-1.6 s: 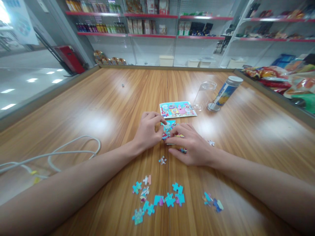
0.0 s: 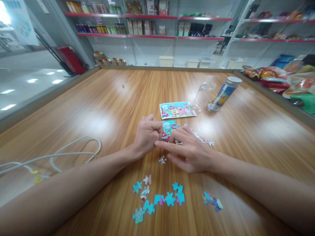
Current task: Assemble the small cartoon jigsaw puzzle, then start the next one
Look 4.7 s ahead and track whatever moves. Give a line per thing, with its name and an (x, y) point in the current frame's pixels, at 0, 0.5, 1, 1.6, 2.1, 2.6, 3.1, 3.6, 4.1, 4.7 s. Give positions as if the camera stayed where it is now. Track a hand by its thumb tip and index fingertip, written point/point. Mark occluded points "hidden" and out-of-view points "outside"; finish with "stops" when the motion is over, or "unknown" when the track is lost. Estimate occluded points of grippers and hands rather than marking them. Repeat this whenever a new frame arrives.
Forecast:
small white patterned puzzle piece: (162, 160) (162, 160) (162, 160) (162, 160) (162, 160) (167, 160) (167, 161) (166, 159) (167, 160) (186, 119)
left hand: (157, 131)/(157, 140) (157, 132)/(157, 140) (157, 132)/(156, 139) (157, 132)/(156, 140) (155, 130)/(156, 139) (157, 131)/(158, 139) (162, 132)/(169, 132) (161, 132)/(169, 132) (159, 132)/(169, 133) (173, 141)/(176, 128)
right hand: (171, 154)/(157, 144) (169, 158)/(155, 148) (170, 155)/(157, 146) (170, 156)/(155, 147) (169, 157)/(160, 154) (166, 167)/(174, 159) (167, 164)/(170, 159) (168, 163)/(169, 157) (168, 162)/(172, 159) (187, 117)/(187, 117)

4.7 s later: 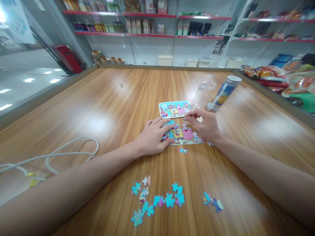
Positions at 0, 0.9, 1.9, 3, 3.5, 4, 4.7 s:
small white patterned puzzle piece: (185, 119) (188, 124) (177, 127) hidden hidden hidden hidden
blue, pink and white puzzle piece: (183, 151) (183, 151) (183, 151) (181, 152) (182, 159) stops
blue and purple multicolored puzzle piece: (208, 199) (208, 199) (208, 199) (208, 199) (208, 199) (192, 187) hidden
left hand: (172, 140)/(175, 127) (167, 140)/(176, 128) (171, 129)/(171, 127) (170, 134)/(173, 134) (168, 132)/(172, 132) (165, 131)/(171, 130) (153, 126)/(161, 121)
right hand: (187, 117)/(186, 117) (187, 123)/(186, 123) (180, 128)/(179, 126) (185, 154)/(188, 153) (187, 186)/(185, 188) (203, 197)/(209, 184) outside/(135, 194)

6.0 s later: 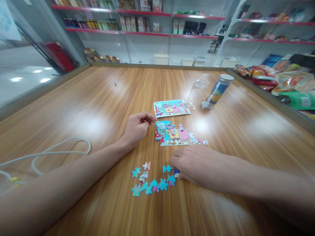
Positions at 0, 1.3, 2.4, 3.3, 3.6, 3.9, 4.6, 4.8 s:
dark blue edge puzzle piece: (176, 172) (173, 168) (161, 136) (163, 137) (161, 138) (159, 142) (159, 142) hidden
left hand: (147, 126)/(155, 122) (149, 126)/(158, 124) (156, 128)/(161, 132) (155, 128)/(162, 130) (155, 128)/(162, 130) (156, 127)/(162, 130) (158, 127)/(164, 131) (166, 139)/(175, 136)
right hand: (183, 166)/(182, 172) (175, 173)/(177, 166) (163, 139)/(164, 137) (169, 136)/(165, 134) (164, 140)/(163, 140) (160, 145)/(160, 145) (175, 135)/(166, 135) (186, 123)/(177, 125)

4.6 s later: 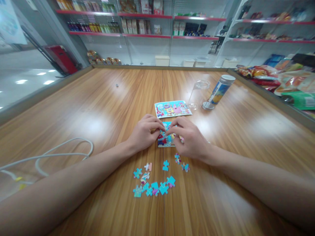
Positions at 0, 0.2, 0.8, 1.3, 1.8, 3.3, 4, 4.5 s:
left hand: (160, 128)/(165, 132) (168, 140)/(176, 137) (162, 139)/(174, 135) (169, 145)/(173, 136) (166, 140)/(165, 136) (162, 140)/(173, 134) stops
right hand: (177, 136)/(167, 136) (187, 124)/(179, 126) (182, 127)/(174, 126) (179, 129)/(175, 129) (181, 118)/(181, 115) (182, 122)/(183, 116) (181, 124)/(181, 122) (177, 136)/(173, 138)

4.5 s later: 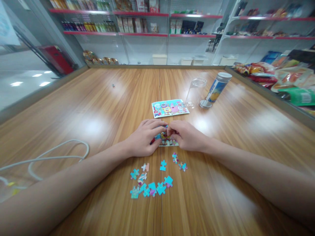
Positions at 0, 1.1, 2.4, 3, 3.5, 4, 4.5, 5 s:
white and salmon puzzle piece: (146, 167) (146, 167) (146, 167) (149, 165) (149, 166) (150, 167) (152, 164) (180, 129)
white striped multicolored puzzle piece: (142, 178) (154, 174) (157, 173) (161, 169) stops
right hand: (174, 135)/(170, 137) (157, 177)/(156, 170) (155, 184)/(158, 169) (154, 168)/(154, 163) (151, 168)/(154, 164) (151, 168)/(155, 164) (155, 164)/(157, 163) (180, 131)/(179, 128)

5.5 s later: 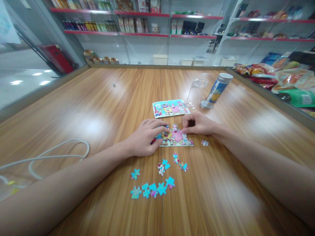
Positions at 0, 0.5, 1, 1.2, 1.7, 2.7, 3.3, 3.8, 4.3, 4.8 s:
white and salmon puzzle piece: (182, 130) (184, 123) (184, 131) (184, 132) (183, 132) (184, 134) (184, 130) (183, 133) stops
left hand: (161, 140)/(170, 134) (161, 140)/(171, 134) (160, 140)/(171, 134) (161, 140)/(171, 134) (158, 150)/(184, 143) (159, 150)/(184, 141) (159, 147)/(182, 136) (158, 148)/(181, 139) (159, 144)/(177, 141) (174, 158)/(189, 148)
right hand: (182, 133)/(188, 131) (183, 126)/(189, 125) (185, 134)/(185, 131) (185, 134)/(187, 133) (185, 132)/(186, 132) (186, 135)/(187, 134) (186, 130)/(188, 132) (184, 136)/(188, 135) stops

